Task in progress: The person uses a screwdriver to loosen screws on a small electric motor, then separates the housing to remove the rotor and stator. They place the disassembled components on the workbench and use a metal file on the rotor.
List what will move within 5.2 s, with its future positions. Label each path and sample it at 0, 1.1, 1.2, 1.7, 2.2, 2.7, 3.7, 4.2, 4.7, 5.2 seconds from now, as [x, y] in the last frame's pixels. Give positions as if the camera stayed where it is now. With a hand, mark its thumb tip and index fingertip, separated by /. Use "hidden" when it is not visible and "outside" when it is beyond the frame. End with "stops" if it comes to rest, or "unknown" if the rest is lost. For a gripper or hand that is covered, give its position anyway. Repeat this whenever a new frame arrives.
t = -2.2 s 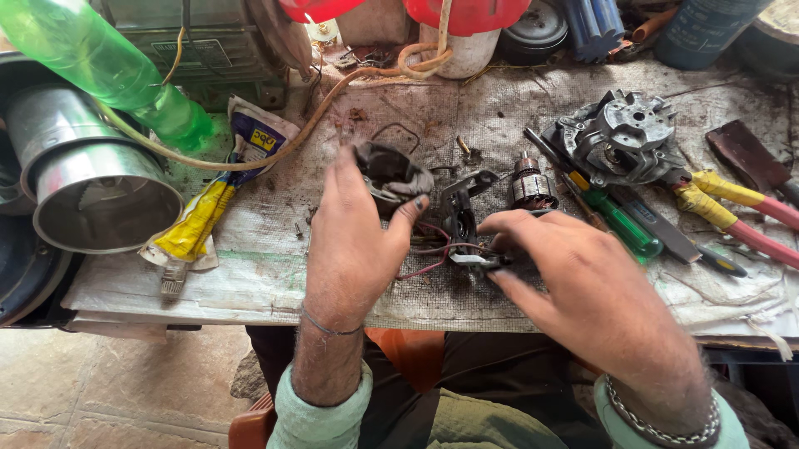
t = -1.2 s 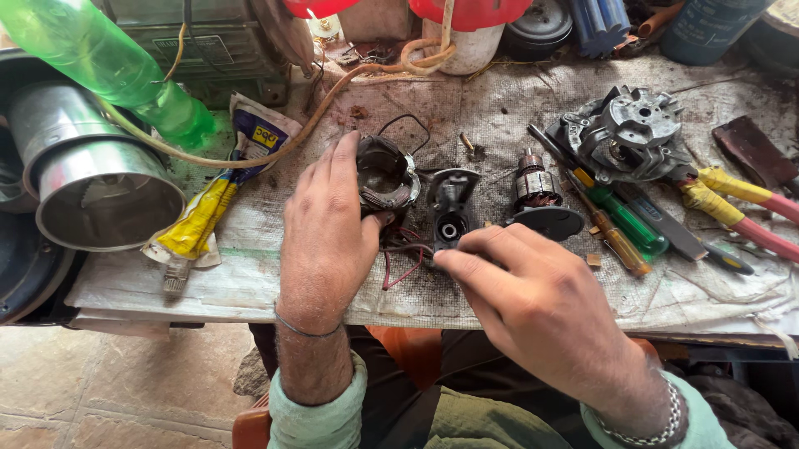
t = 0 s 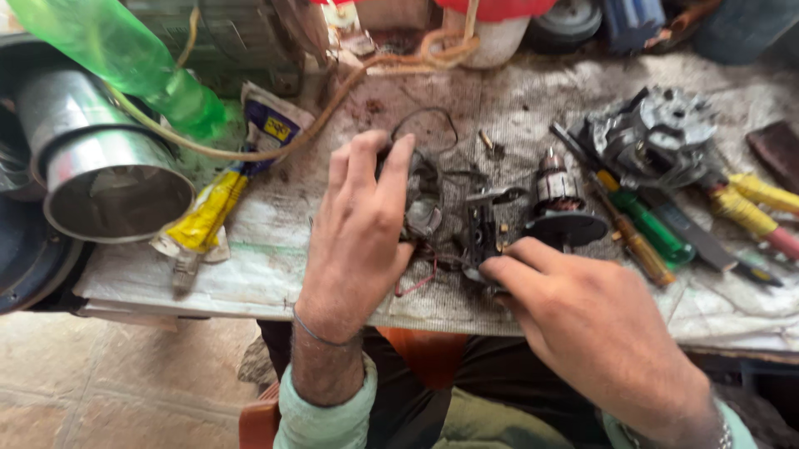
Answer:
ring-shaped motor stator with coils: [417, 196] [456, 162] [453, 161] [455, 163] [459, 165] [451, 177] [364, 146] [328, 153] [339, 167] [353, 168]
dark motor end bracket with wires: [484, 237] [474, 236] [473, 228] [477, 226] [475, 219] [465, 207] [431, 168] [422, 175] [428, 186] [443, 173]
left hand: [389, 232]/[405, 136] [450, 208]/[465, 190] [443, 210]/[457, 191] [444, 208]/[453, 194] [443, 209]/[455, 195] [444, 200]/[429, 170] [393, 170]/[306, 110] [383, 154]/[297, 131] [377, 168]/[314, 147] [391, 174]/[321, 143]
right hand: [513, 299]/[495, 273] [492, 266]/[488, 241] [494, 253]/[492, 232] [473, 273]/[470, 233] [472, 278]/[475, 227] [451, 288]/[451, 230] [411, 284]/[418, 208] [495, 272]/[510, 206] [471, 260]/[466, 192] [435, 188]/[440, 138]

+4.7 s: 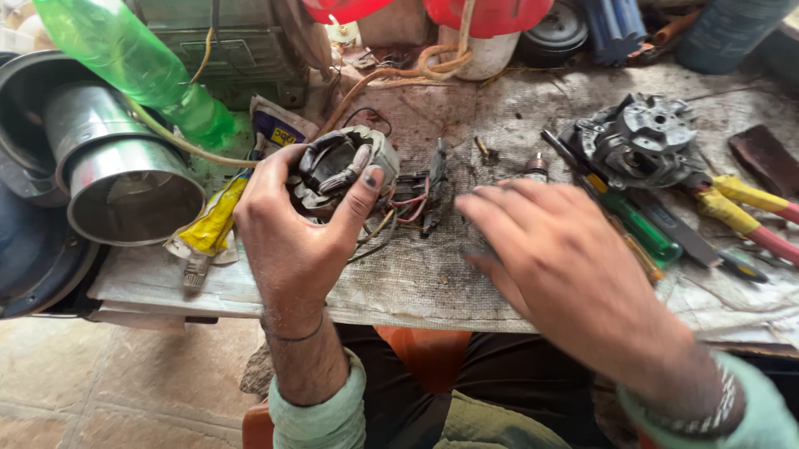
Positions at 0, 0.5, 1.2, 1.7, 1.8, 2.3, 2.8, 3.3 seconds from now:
ring-shaped motor stator with coils: [342, 172] [355, 172] [364, 167] [367, 176] [365, 180] [357, 185] stops
dark motor end bracket with wires: [427, 190] [441, 178] [408, 106] [403, 120] stops
motor rotor with black fan disc: [534, 175] [534, 175] [534, 175] [534, 175] [534, 175] [518, 213] [523, 230] [531, 223]
left hand: [378, 173]/[319, 154] [392, 178]/[325, 150] [403, 188]/[325, 135] [402, 200]/[335, 138] [397, 205]/[333, 136] [508, 293]/[483, 187] [484, 274]/[482, 194] [484, 258]/[477, 179]
right hand: [470, 260]/[463, 195] [434, 193]/[438, 146] [446, 128]/[437, 123] [532, 150]/[508, 116] [549, 193]/[550, 157] [524, 228]/[532, 203] [707, 200]/[716, 169] [699, 228]/[710, 208]

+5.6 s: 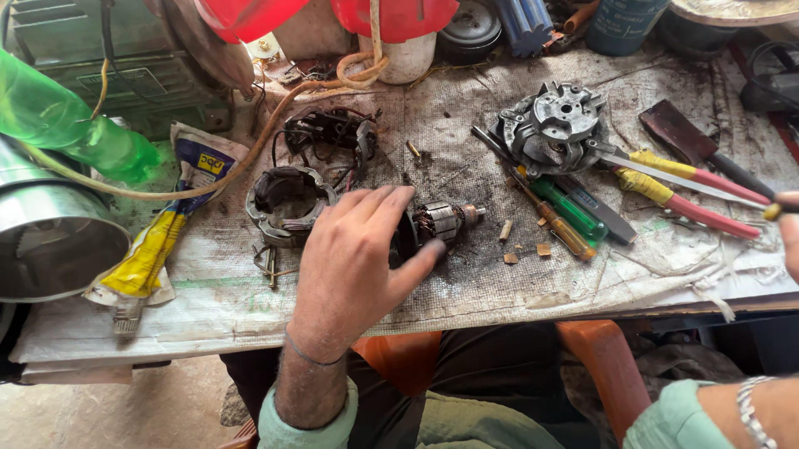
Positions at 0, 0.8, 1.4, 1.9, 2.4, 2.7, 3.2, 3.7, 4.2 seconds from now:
motor rotor with black fan disc: [436, 222] [437, 222] [441, 223] [446, 232] [447, 234] [445, 230] stops
thin metal file with black and yellow handle: hidden [463, 220] [457, 236] [455, 226] [459, 231] [458, 236] [457, 235] [458, 233] [449, 234]
left hand: [432, 251]/[404, 187] [439, 271]/[397, 195] [442, 276]/[399, 196] [440, 288]/[413, 215] [443, 292]/[420, 229] [440, 288]/[416, 217] [439, 284]/[413, 213] [440, 276]/[408, 208] [439, 280]/[407, 210]

